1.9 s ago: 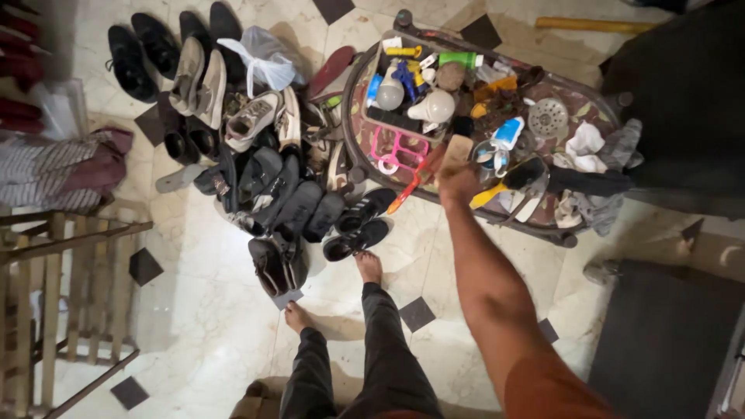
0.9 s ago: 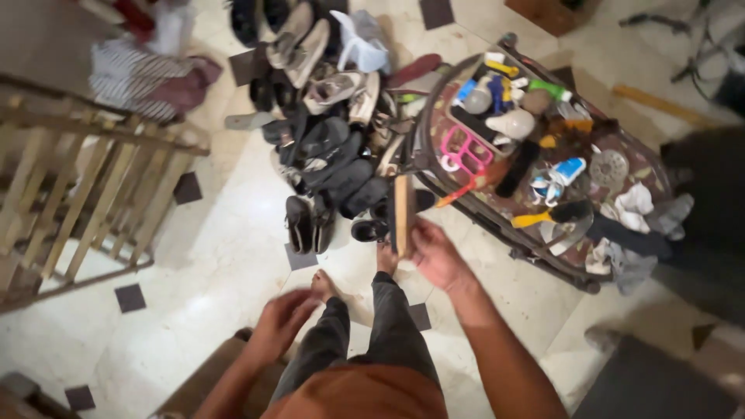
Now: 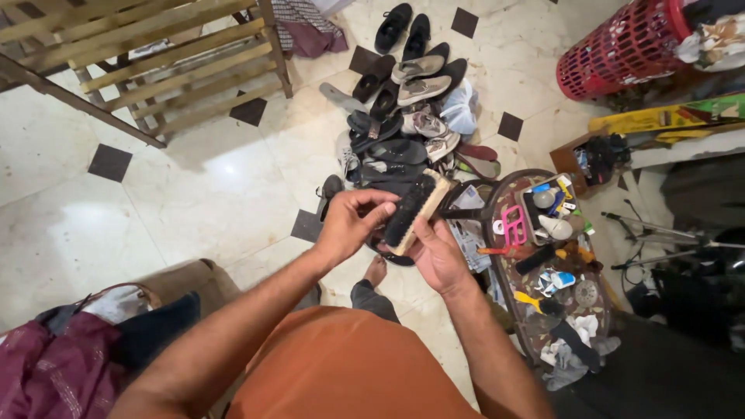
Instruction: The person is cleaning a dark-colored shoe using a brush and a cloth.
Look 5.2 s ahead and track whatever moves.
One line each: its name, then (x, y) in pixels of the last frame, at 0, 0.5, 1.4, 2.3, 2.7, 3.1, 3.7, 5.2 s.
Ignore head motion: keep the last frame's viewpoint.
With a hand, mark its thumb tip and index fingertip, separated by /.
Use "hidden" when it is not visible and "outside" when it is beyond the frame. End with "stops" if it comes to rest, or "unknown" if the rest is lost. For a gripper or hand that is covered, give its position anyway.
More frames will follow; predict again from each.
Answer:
wooden shoe brush with black bristles: (416, 212) (397, 225) (410, 234) (473, 231) (451, 275) (418, 268) (411, 273) (408, 199)
dark gray lace-up shoe: (388, 189) (388, 189) (388, 189) (388, 189) (388, 189) (388, 189) (388, 189) (363, 193)
left hand: (393, 210)/(396, 200) (385, 186)/(386, 188) (369, 171)/(371, 180) (335, 167)/(329, 185) (296, 258)/(298, 245) (359, 251)/(361, 245) (385, 210)/(387, 211) (355, 185)/(355, 189)
right hand: (425, 219)/(404, 203) (404, 232)/(387, 219) (408, 243)/(399, 225) (460, 234)/(462, 221) (444, 275)/(448, 270) (413, 277)/(422, 273) (404, 273)/(412, 274) (398, 207)/(406, 189)

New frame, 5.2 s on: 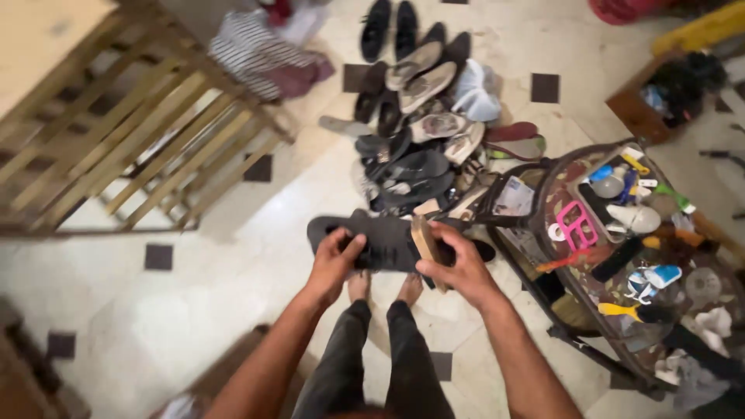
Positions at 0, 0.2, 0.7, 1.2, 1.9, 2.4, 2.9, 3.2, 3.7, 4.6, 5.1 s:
wooden shoe brush with black bristles: (430, 250) (391, 277) (341, 287) (340, 259) (269, 168) (238, 218) (200, 200) (167, 214) (95, 302) (167, 221) (242, 206)
dark gray lace-up shoe: (378, 243) (343, 257) (301, 270) (299, 287) (259, 238) (284, 222) (279, 219) (249, 222) (282, 188) (289, 196) (272, 218)
left hand: (362, 246)/(364, 249) (314, 270)/(311, 268) (281, 301)/(291, 303) (268, 319)/(275, 310) (245, 263)/(257, 235) (280, 259)/(292, 246) (276, 257)/(285, 259) (248, 264)/(255, 254) (268, 257)/(280, 249) (282, 236)/(293, 225) (207, 230)/(225, 217)
right hand: (419, 267)/(425, 235) (380, 296)/(392, 254) (328, 301)/(324, 257) (335, 258)/(316, 252) (263, 155)/(268, 153) (245, 234)/(253, 198) (205, 241)/(196, 186) (176, 249)/(144, 194) (127, 309)/(78, 258) (171, 264)/(139, 207) (216, 221)/(240, 167)

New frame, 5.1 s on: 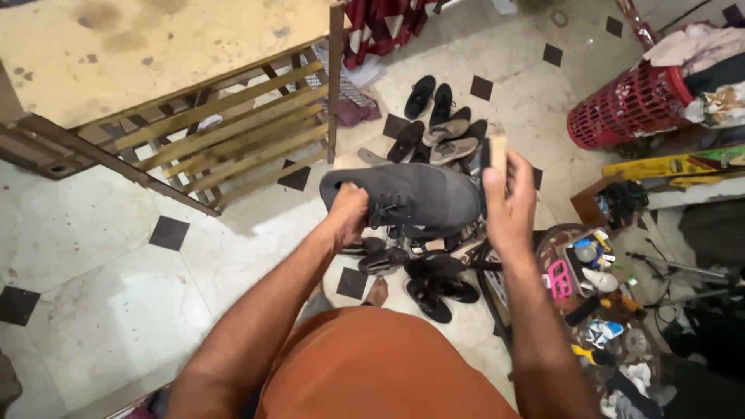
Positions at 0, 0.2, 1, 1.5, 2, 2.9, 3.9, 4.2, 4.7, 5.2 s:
wooden shoe brush with black bristles: (494, 166) (503, 163) (471, 136) (430, 155) (455, 140) (358, 193) (368, 166) (442, 129) (470, 100) (453, 117)
dark gray lace-up shoe: (403, 197) (404, 194) (403, 166) (387, 175) (387, 180) (408, 162) (391, 168) (383, 164) (399, 146) (393, 152)
left hand: (386, 188)/(395, 183) (388, 191)/(398, 184) (403, 170)/(423, 153) (403, 178)/(418, 160) (384, 193)/(396, 178) (405, 198)/(418, 183) (391, 200)/(401, 197) (378, 184)/(384, 178) (375, 155)/(397, 136) (367, 160)/(389, 142)
right hand: (481, 170)/(493, 147) (488, 169)/(512, 151) (450, 167)/(480, 125) (441, 170)/(466, 133) (440, 159)/(467, 133) (400, 179)/(402, 144) (386, 177)/(382, 138) (429, 158)/(446, 118) (446, 133)/(475, 87) (434, 147)/(464, 100)

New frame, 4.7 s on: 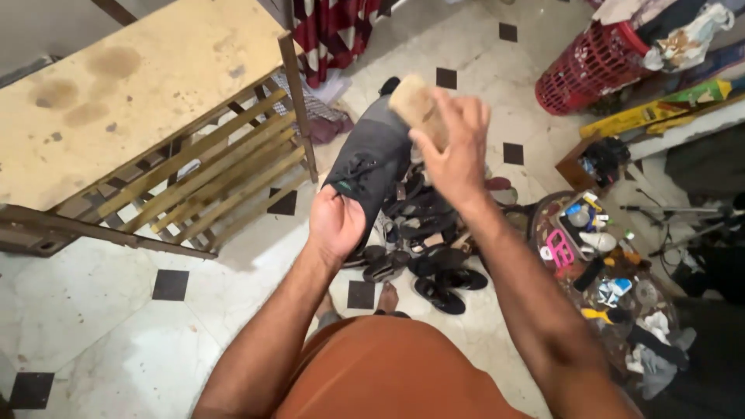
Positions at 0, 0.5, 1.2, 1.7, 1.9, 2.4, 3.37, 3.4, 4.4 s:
wooden shoe brush with black bristles: (420, 113) (408, 132) (381, 222) (445, 165) (454, 152) (464, 169) (436, 179) (428, 190) (339, 275)
dark gray lace-up shoe: (367, 166) (363, 173) (363, 154) (401, 170) (410, 164) (424, 188) (389, 206) (387, 209) (383, 206)
left hand: (345, 179)/(362, 157) (339, 186)/(357, 164) (336, 172)/(358, 157) (371, 178)/(392, 166) (369, 188)/(386, 189) (385, 216)/(405, 208) (388, 196)/(403, 173) (384, 191)/(403, 175) (378, 221)/(393, 195)
right hand: (405, 148)/(422, 101) (397, 164)/(413, 115) (384, 236)/(391, 190) (432, 172)/(411, 144) (442, 144)/(417, 126) (464, 131)/(438, 132) (434, 189)/(444, 151) (426, 203)/(433, 157) (354, 277)/(324, 248)

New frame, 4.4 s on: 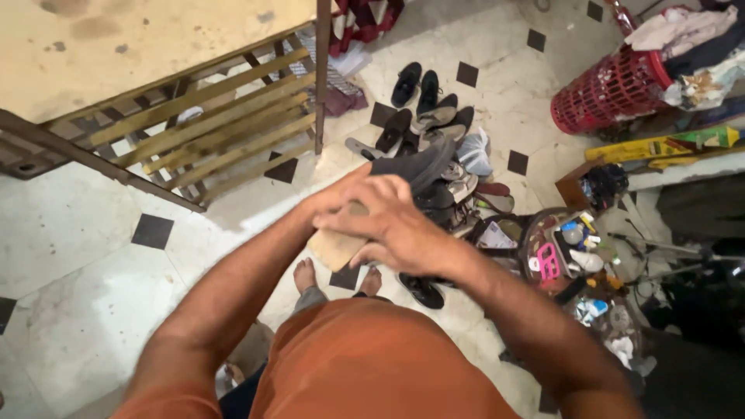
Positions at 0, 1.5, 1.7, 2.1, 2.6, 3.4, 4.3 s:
wooden shoe brush with black bristles: (343, 237) (347, 228) (464, 130) (412, 166) (382, 212) (420, 176) (401, 175)
dark gray lace-up shoe: (398, 177) (412, 167) (398, 183) (382, 194) (409, 168) (381, 206) (409, 175)
left hand: (391, 190)/(410, 168) (404, 182)/(420, 169) (406, 180)/(424, 166) (415, 180)/(429, 163) (406, 184)/(430, 160) (392, 206)/(406, 196) (376, 215)/(375, 211)
right hand: (357, 242)/(333, 207) (360, 236)/(347, 194) (447, 162)/(448, 116) (411, 187)/(407, 152) (405, 211)/(391, 183) (410, 197)/(412, 161) (391, 195)/(403, 156)

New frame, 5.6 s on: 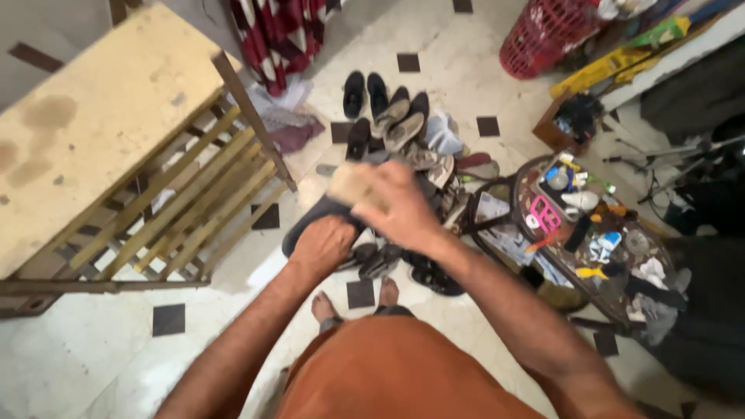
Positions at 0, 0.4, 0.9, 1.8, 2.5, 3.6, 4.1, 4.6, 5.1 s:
wooden shoe brush with black bristles: (359, 190) (359, 197) (428, 149) (441, 162) (350, 174) (428, 122) (326, 205) (357, 154) (338, 164)
dark gray lace-up shoe: (340, 206) (336, 200) (354, 188) (334, 171) (326, 169) (337, 170) (312, 199) (307, 213) (310, 204)
left hand: (343, 240)/(342, 243) (341, 240)/(339, 244) (339, 241)/(336, 240) (332, 188)/(338, 169) (330, 188)/(341, 171) (321, 189)/(330, 177) (341, 219)/(339, 197) (345, 208)/(349, 187) (321, 217)/(330, 189)
right hand: (362, 205)/(369, 162) (368, 202)/(374, 161) (406, 165)/(426, 133) (432, 146)/(442, 130) (343, 202)/(357, 144) (419, 134)/(451, 83) (355, 200)/(348, 157) (373, 171)/(355, 132) (343, 193)/(323, 163)

